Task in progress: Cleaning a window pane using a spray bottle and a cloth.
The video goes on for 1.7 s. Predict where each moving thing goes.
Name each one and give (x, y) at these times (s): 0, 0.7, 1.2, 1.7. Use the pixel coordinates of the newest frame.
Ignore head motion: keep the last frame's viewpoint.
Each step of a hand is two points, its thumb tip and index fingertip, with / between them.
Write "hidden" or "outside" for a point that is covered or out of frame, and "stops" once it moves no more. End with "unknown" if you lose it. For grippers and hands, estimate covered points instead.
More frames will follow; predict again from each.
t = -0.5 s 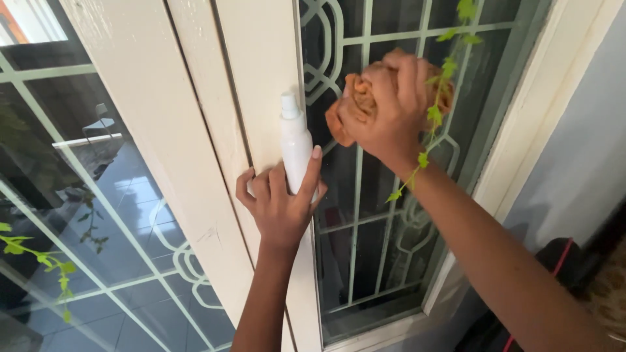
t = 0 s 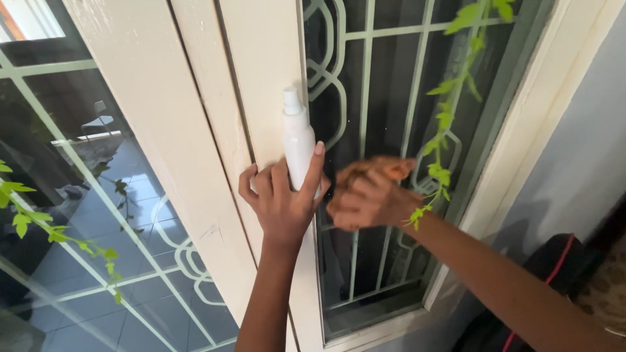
orange cloth: (370, 188) (375, 181) (385, 128) (393, 140)
right hand: (333, 216)/(330, 211) (335, 194)/(345, 190) (345, 130)/(366, 134) (352, 141)/(366, 142)

